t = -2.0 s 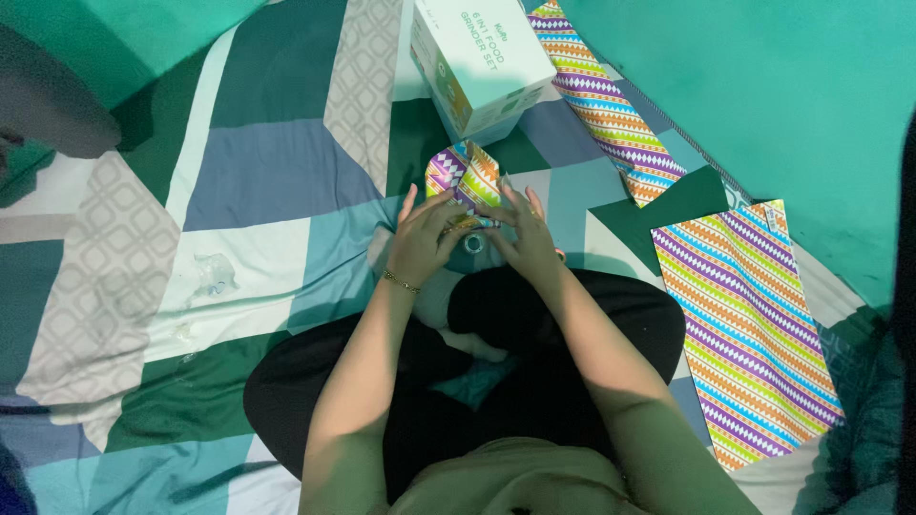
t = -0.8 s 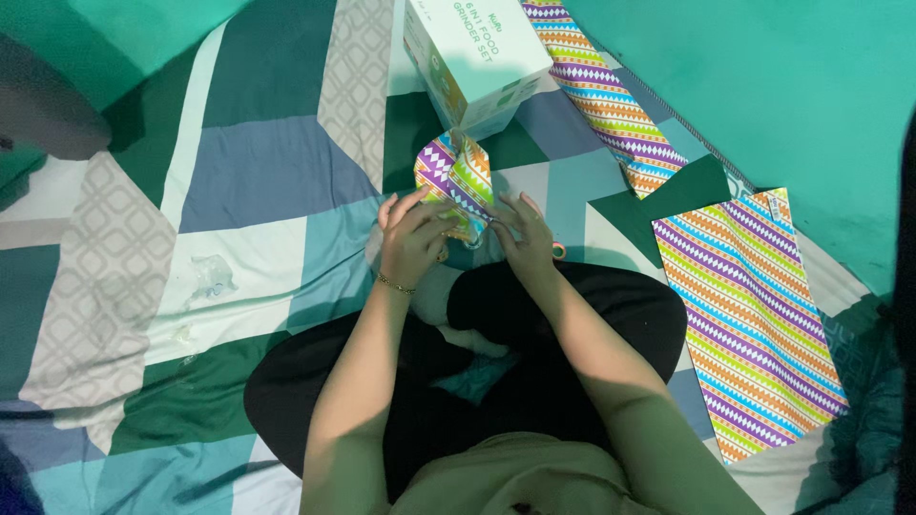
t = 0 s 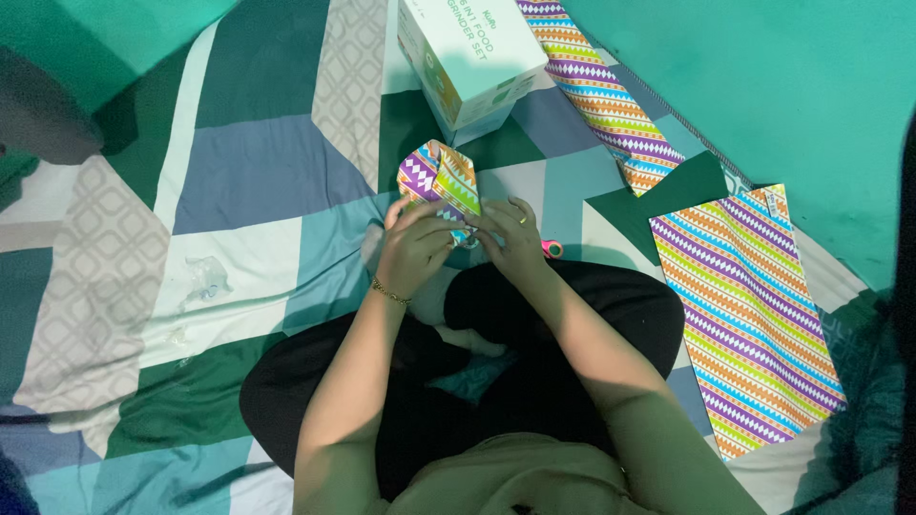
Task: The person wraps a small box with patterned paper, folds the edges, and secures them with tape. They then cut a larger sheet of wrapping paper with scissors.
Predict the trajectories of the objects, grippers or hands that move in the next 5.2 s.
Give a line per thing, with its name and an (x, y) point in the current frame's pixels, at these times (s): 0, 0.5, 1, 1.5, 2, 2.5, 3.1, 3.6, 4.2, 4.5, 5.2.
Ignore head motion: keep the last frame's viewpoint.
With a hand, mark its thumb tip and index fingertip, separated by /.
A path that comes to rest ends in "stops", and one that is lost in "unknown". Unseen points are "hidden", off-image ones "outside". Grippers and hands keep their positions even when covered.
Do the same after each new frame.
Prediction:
small box wrapped in patterned paper: (439, 185) (442, 188) (443, 190) (447, 191) (448, 191) (444, 191) (446, 185) (451, 180) (456, 178) (459, 192) (461, 200)
left hand: (452, 243)/(458, 237) (461, 238)/(452, 233) (466, 243)/(452, 241) (466, 244)/(453, 223) (453, 230)/(436, 197) (463, 235)/(428, 181) (465, 235)/(456, 202) (439, 223)/(430, 220) (440, 214)/(433, 194) (445, 229)/(442, 181) (447, 230)/(461, 201)
right hand: (474, 233)/(480, 209) (475, 240)/(476, 225) (480, 238)/(495, 216) (479, 238)/(502, 209) (478, 233)/(500, 196) (476, 235)/(490, 204) (481, 235)/(493, 212) (484, 223)/(498, 182) (478, 209)/(507, 130) (481, 222)/(502, 139) (463, 196)/(478, 114)

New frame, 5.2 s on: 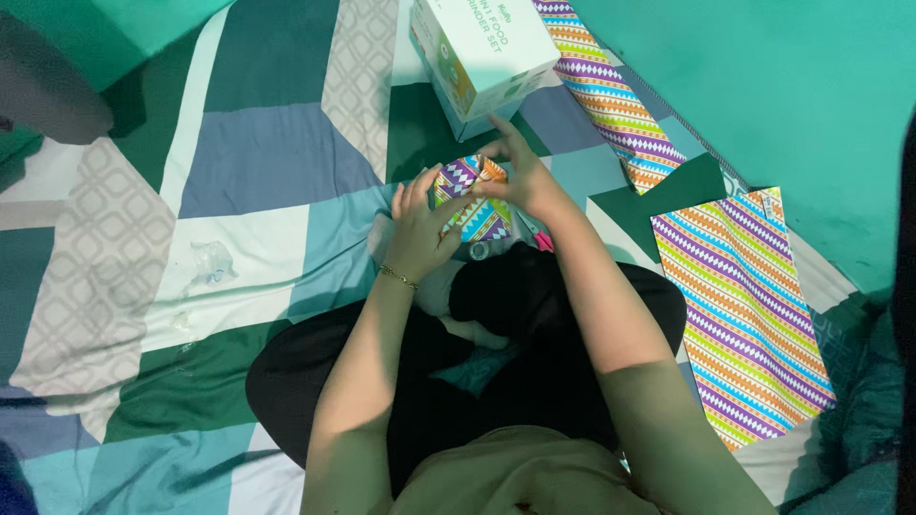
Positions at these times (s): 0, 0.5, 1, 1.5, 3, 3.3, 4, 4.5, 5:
small box wrapped in patterned paper: (472, 199) (473, 200) (470, 203) (467, 204) (473, 202) (472, 211) (467, 212) (465, 217) (459, 213)
left hand: (456, 228)/(472, 200) (458, 226)/(471, 198) (456, 225)/(470, 201) (457, 222)/(462, 202) (445, 173)/(449, 160) (453, 181)/(450, 176) (461, 169)/(465, 163) (476, 173)/(476, 167) (466, 173)/(456, 166)
right hand: (474, 194)/(492, 113) (465, 180)/(480, 116) (467, 180)/(473, 136) (478, 197)/(475, 168) (487, 178)/(507, 136) (479, 190)/(494, 142) (473, 183)/(488, 130) (465, 187)/(485, 125) (469, 182)/(473, 140)

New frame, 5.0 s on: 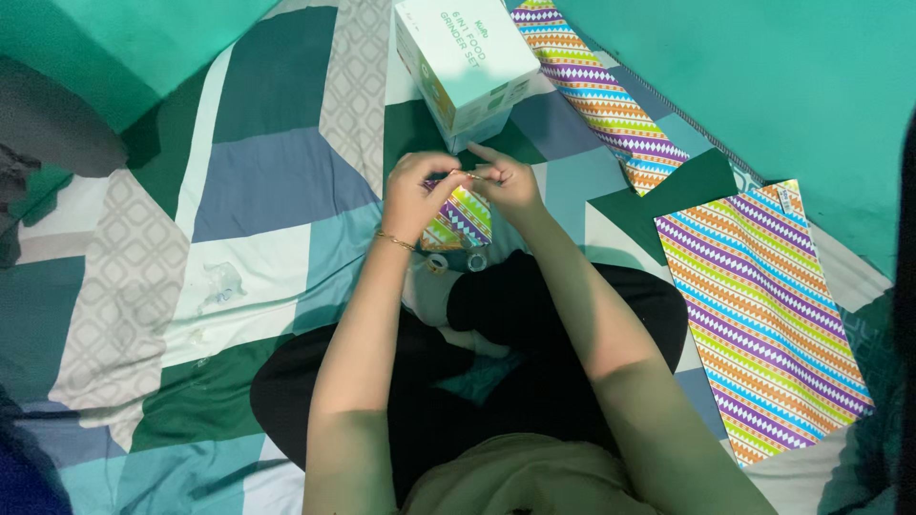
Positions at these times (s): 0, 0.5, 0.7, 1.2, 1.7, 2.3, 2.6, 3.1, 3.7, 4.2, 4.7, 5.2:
small box wrapped in patterned paper: (458, 216) (463, 215) (465, 214) (461, 206) (462, 203) stops
left hand: (460, 176)/(450, 170) (438, 190)/(448, 185) (438, 194)/(451, 188) (460, 243)/(453, 191) (455, 216)/(457, 194) (456, 215)/(464, 197) (454, 211)/(464, 193) (454, 210)/(457, 186) (456, 207)/(451, 191) (458, 211)/(465, 205) stops
right hand: (467, 185)/(471, 145) (484, 195)/(474, 154) (496, 202)/(476, 166) (484, 200)/(478, 154) (466, 209)/(483, 146) (490, 183)/(501, 149) (480, 191)/(488, 187) (469, 191)/(468, 188) (466, 183)/(467, 181) (467, 179)/(465, 175) (473, 177)/(471, 141) (469, 192)/(470, 167)

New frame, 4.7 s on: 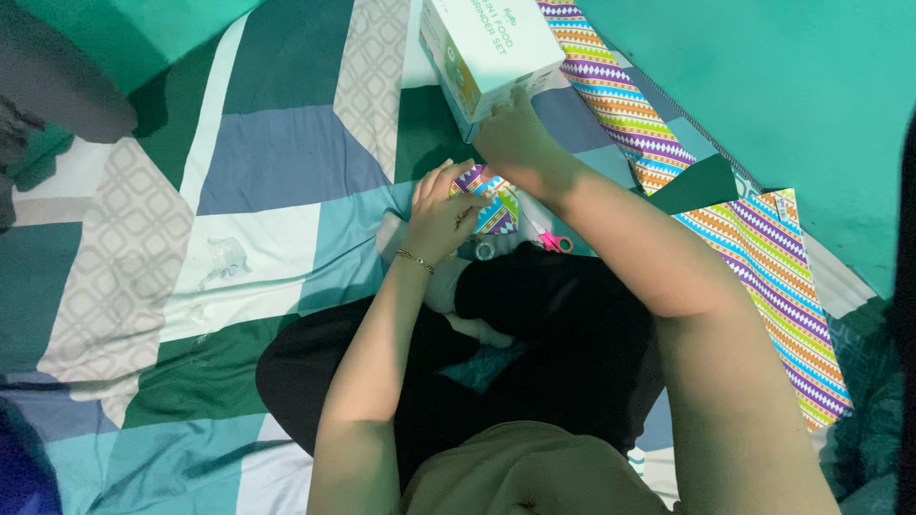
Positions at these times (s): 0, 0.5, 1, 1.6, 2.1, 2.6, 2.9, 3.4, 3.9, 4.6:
tape roll with yellow core: (450, 254) (450, 254) (450, 254) (450, 254) (453, 249) (447, 264) (447, 265) (463, 286) (452, 283) (446, 293)
left hand: (476, 214)/(487, 206) (472, 211)/(482, 205) (467, 196)/(465, 169) (436, 195)/(423, 172) (423, 253)/(428, 267) (423, 244)/(436, 249) (419, 254)/(434, 250) (441, 267)/(443, 259) (445, 273)/(441, 264) (437, 274)/(432, 258)
right hand: (490, 175)/(490, 139) (487, 190)/(487, 165) (537, 188)/(534, 174) (516, 257)/(514, 245) (450, 263)/(456, 251) (451, 274)/(454, 266) (455, 271)/(454, 265) (481, 296)/(475, 272) (552, 243)/(563, 239) (540, 248)/(559, 225)

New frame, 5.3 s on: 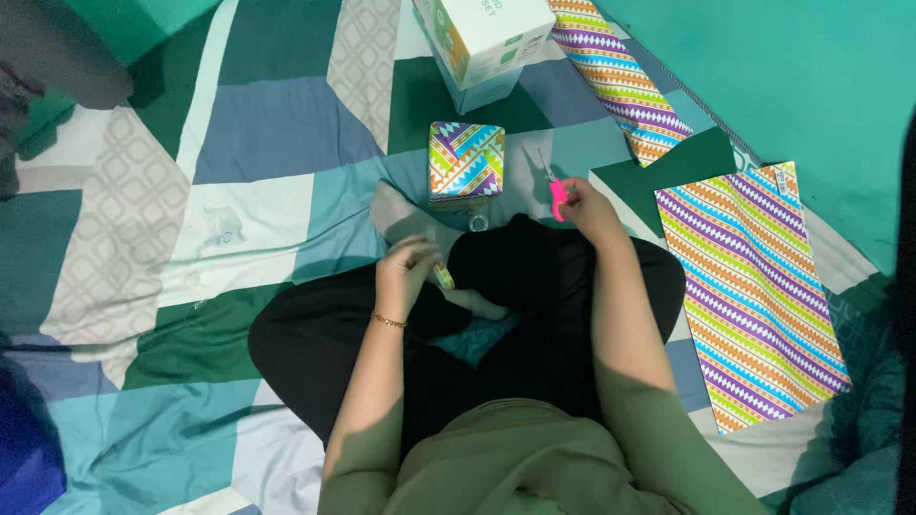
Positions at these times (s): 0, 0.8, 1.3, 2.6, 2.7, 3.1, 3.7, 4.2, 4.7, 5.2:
tape roll with yellow core: (444, 278) (484, 332) (491, 338) (488, 300) (486, 300) (482, 285) (477, 282) (475, 276) hidden hidden
pink-handled scissors: (555, 189) (537, 303) (543, 305) (547, 208) stops
left hand: (436, 257)/(433, 247) (485, 309)/(492, 283) (494, 318)/(502, 287) (496, 284)/(496, 235) (493, 283)/(491, 231) (488, 268)/(473, 215) (482, 265)/(454, 210) (497, 286)/(466, 221) (517, 301)/(492, 239) (517, 308)/(510, 242)
right hand: (555, 212)/(559, 190) (552, 331)/(532, 308) (556, 319)/(533, 306) (492, 274)/(482, 261) (492, 268)/(487, 255) (484, 250)/(496, 243) (482, 249)/(495, 210) (505, 247)/(495, 240) (536, 251)/(525, 244) (537, 270)/(532, 251)

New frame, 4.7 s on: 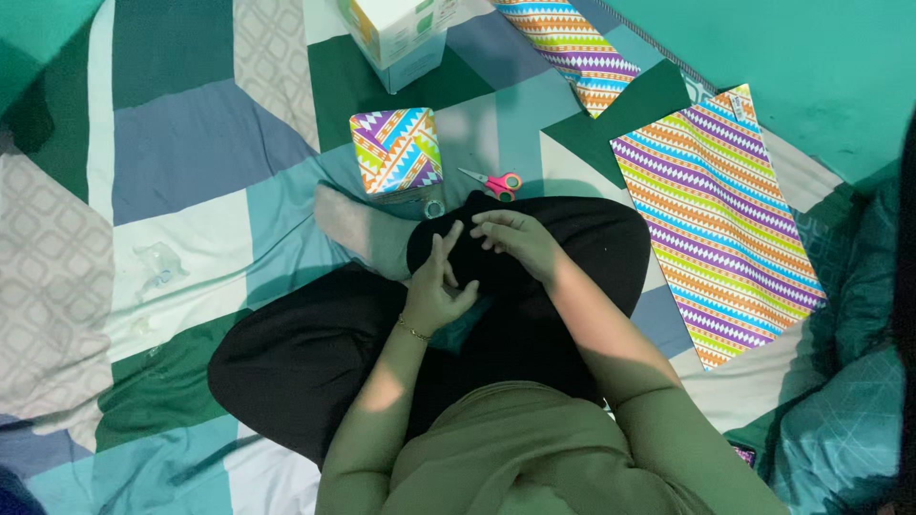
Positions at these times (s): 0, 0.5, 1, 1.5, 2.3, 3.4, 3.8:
left hand: (475, 284)/(432, 227) (475, 290)/(455, 226) (476, 282)/(446, 218) (455, 255)/(436, 207) (429, 184)/(412, 137) (369, 130)/(364, 124) (360, 128)/(359, 125)
right hand: (488, 228)/(477, 223) (487, 250)/(479, 231) (502, 253)/(507, 245) (632, 232)/(642, 231) (452, 194)/(447, 154) (404, 163)/(397, 121) (402, 162)/(403, 115)

